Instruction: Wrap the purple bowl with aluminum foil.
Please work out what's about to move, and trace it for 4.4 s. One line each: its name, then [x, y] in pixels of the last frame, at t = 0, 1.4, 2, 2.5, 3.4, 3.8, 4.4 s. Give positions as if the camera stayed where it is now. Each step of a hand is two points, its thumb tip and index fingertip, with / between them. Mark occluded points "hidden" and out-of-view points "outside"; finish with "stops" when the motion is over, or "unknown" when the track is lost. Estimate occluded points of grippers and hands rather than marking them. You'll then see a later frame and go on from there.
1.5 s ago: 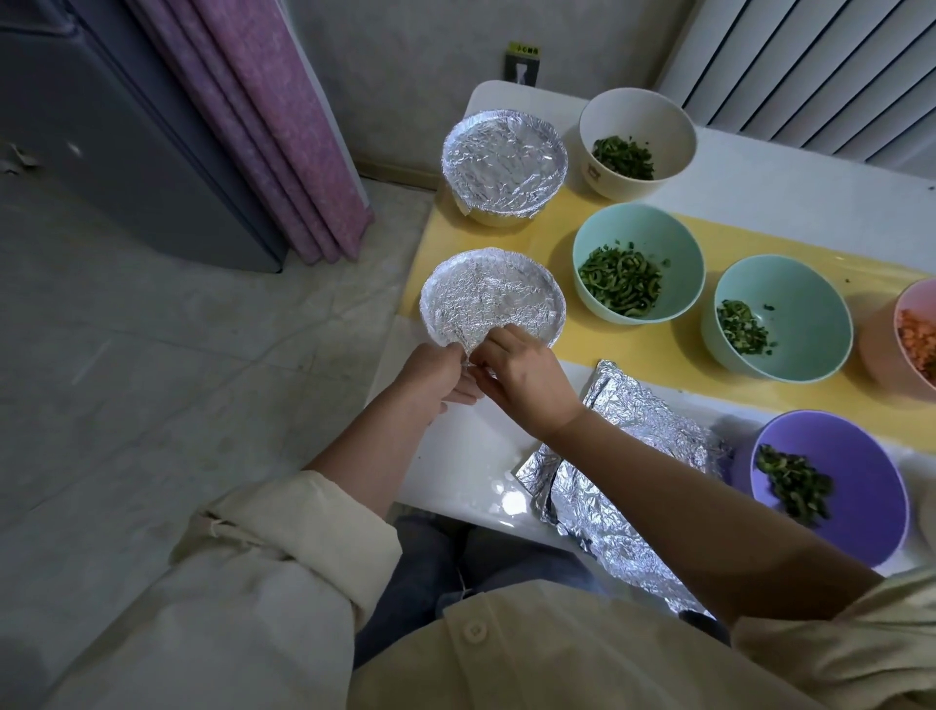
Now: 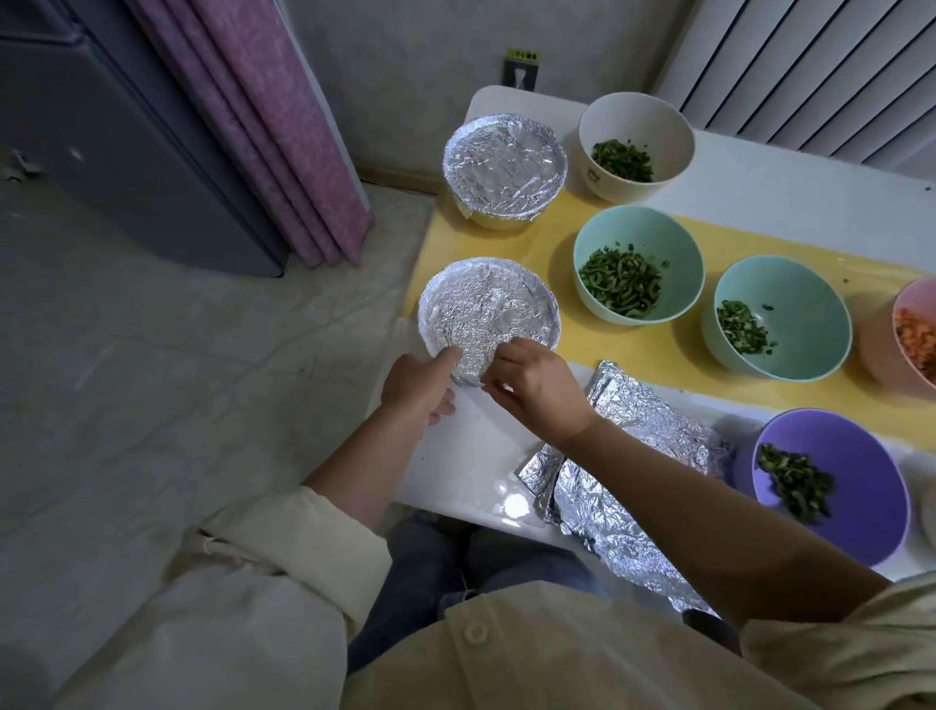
left hand: [457, 351]/[453, 378] [449, 364]/[452, 371] [437, 353]/[445, 356] [448, 374]/[449, 372] [452, 378]/[459, 383] [450, 377]/[457, 378] [438, 364]/[441, 369]
right hand: [485, 377]/[494, 384] [476, 370]/[478, 378] [473, 367]/[478, 380] [474, 370]/[478, 383] [473, 377]/[479, 388] [475, 384]/[480, 397] [482, 381]/[491, 388]

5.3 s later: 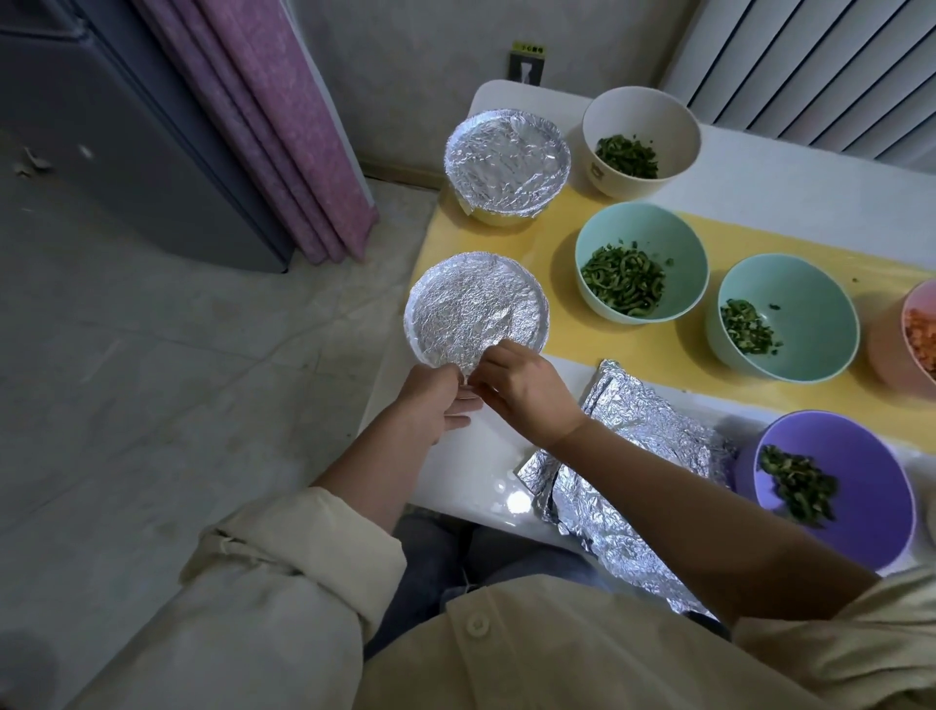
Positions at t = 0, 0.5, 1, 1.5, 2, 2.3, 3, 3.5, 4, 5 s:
foil-covered purple bowl: [477, 313] [483, 318] [486, 317] [487, 316] [482, 300] [476, 295] [467, 279] [473, 277] [472, 277] [458, 279]
left hand: [454, 379]/[469, 379] [415, 318]/[393, 299] [409, 327]/[420, 315] [412, 318]/[417, 332] [411, 314]/[412, 314] [409, 313]/[414, 322] [432, 312]/[423, 324] [401, 282]/[398, 259] [400, 276]/[408, 267] [555, 316]/[572, 321]
right hand: [472, 376]/[481, 387] [555, 357]/[555, 368] [521, 370]/[531, 377] [522, 363]/[532, 368] [526, 312]/[537, 331] [519, 330]/[529, 341] [532, 311]/[522, 313] [540, 302]/[531, 311] [542, 292]/[538, 299] [647, 311]/[636, 322]

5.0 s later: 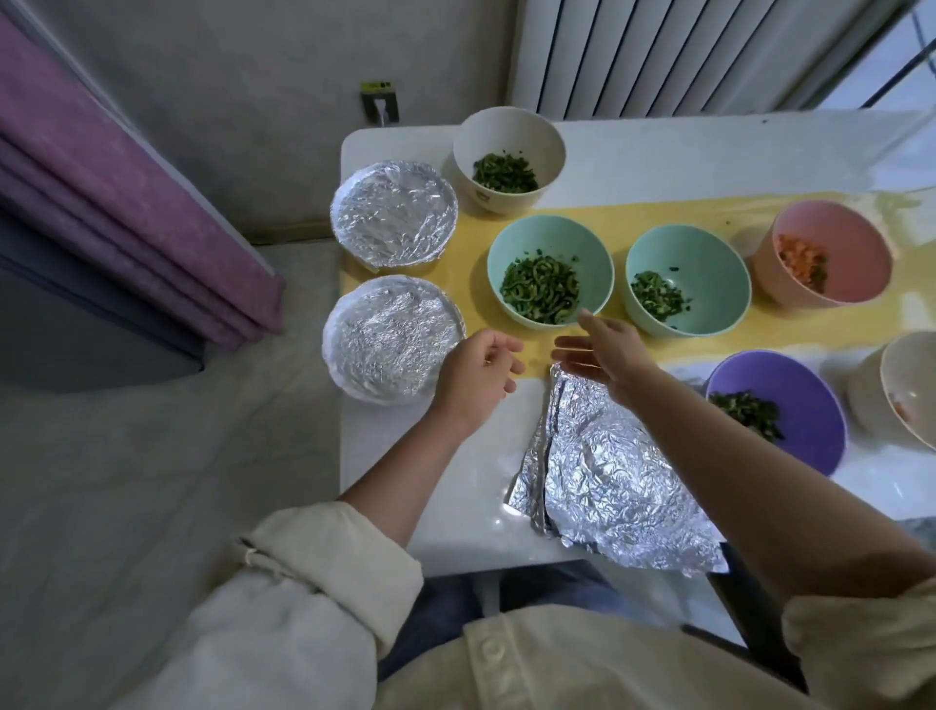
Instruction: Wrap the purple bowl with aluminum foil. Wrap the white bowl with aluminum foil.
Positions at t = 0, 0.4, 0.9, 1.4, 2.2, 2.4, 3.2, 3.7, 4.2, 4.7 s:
white bowl of chopped greens: [509, 158] [509, 158] [509, 158] [509, 158] [509, 158] [509, 158] [509, 158] [512, 150] [525, 143] [575, 194]
mint green bowl of sliced green peppers: [550, 272] [551, 276] [528, 320] [560, 349] [556, 307] [574, 299] [627, 302] stops
mint green bowl of chopped scallions: [687, 280] [687, 280] [687, 280] [687, 280] [689, 266] [701, 236] [718, 216] stops
purple bowl of green pepper pieces: [777, 413] [777, 413] [777, 413] [801, 414] [838, 390] stops
left hand: [498, 350]/[515, 349] [524, 312]/[522, 328] [517, 383]/[492, 359] [533, 407]/[524, 395] [546, 362]/[535, 358] [560, 354]/[547, 350] [526, 257]/[537, 278] [508, 190]/[502, 213] [499, 194]/[507, 207] [526, 239]/[516, 242]
right hand: [576, 314]/[569, 326] [591, 315]/[579, 318] [638, 360]/[631, 351] [733, 435]/[719, 401] [700, 337]/[696, 333] [715, 306]/[700, 299] [647, 260]/[634, 242] [611, 246]/[602, 252] [617, 194]/[608, 194] [632, 219]/[615, 218]

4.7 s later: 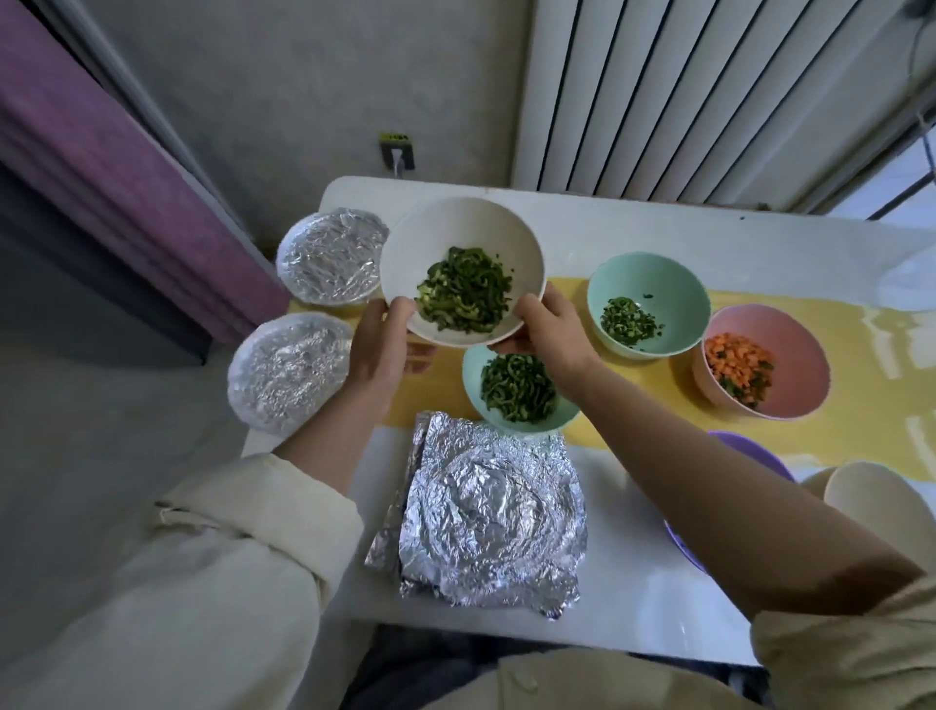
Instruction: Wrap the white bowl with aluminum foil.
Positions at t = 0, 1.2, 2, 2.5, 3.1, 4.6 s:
white bowl of chopped greens: [462, 271] [279, 560] [340, 520] [359, 518] hidden hidden
aluminum foil sheet: [493, 512] [493, 512] [554, 516] [555, 531] [365, 531] [350, 521]
left hand: [409, 307]/[412, 307] [241, 627]/[245, 595] [308, 583]/[313, 553] [329, 561]/[337, 569] [246, 531]/[296, 561] [362, 512]/[327, 465]
right hand: [515, 303]/[510, 298] [381, 580]/[378, 535] [476, 554]/[510, 509] [496, 536]/[510, 550] [312, 602]/[329, 593] [368, 498]/[375, 446]

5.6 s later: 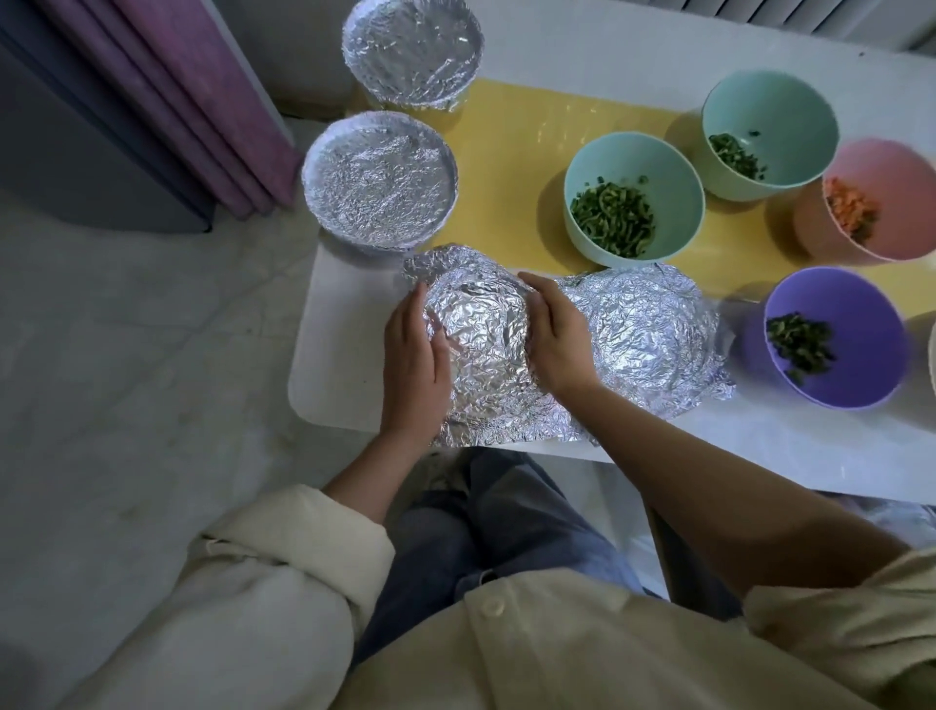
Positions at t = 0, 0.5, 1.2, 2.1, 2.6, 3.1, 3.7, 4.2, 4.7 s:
white bowl of chopped greens: [475, 334] [487, 351] [490, 356] [501, 346] [491, 342] [490, 346] [487, 344] [493, 332] [490, 336]
aluminum foil sheet: [480, 344] [490, 360] [493, 364] [502, 356] [491, 349] [490, 346] [487, 344] [493, 332] [490, 336]
left hand: [435, 328]/[420, 286] [453, 329]/[441, 283] [427, 316]/[436, 297] [482, 340]/[463, 296] [451, 301]/[456, 285] [469, 334]/[447, 289] [417, 317]/[427, 306] [446, 324]/[417, 295] [423, 325]/[432, 314]
right hand: [531, 291]/[520, 280] [543, 303]/[545, 272] [541, 303]/[532, 325] [533, 282]/[526, 265] [561, 301]/[546, 330] [514, 308]/[517, 265] [545, 292]/[527, 285] [534, 302]/[543, 256] [550, 285]/[529, 286]

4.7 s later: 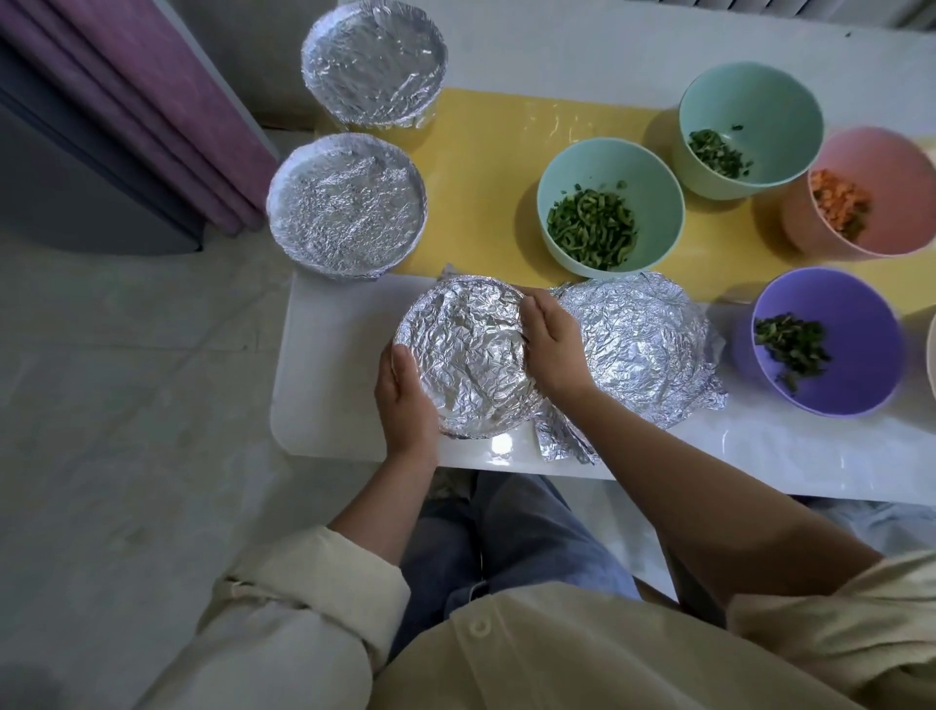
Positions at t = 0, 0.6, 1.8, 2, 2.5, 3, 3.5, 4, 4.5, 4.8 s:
white bowl of chopped greens: [468, 356] [476, 355] [475, 340] [478, 341] [481, 340] [486, 339] stops
aluminum foil sheet: [468, 356] [476, 355] [475, 340] [478, 341] [481, 339] [486, 337] [483, 339] [486, 326] stops
left hand: [398, 349]/[409, 336] [419, 298]/[418, 281] [407, 370]/[400, 381] [418, 378]/[420, 414] [444, 386]/[445, 415] [437, 385]/[447, 400] [424, 374]/[435, 393] [430, 384]/[439, 387] [441, 379]/[440, 380] [423, 368]/[419, 377]
right hand: [525, 301]/[504, 303] [488, 273]/[484, 258] [483, 418]/[489, 415] [476, 414]/[488, 426] [472, 410]/[484, 423] [459, 408]/[480, 422] [471, 419]/[487, 412] [456, 396]/[475, 413] [452, 397]/[470, 413] [437, 411]/[455, 400]

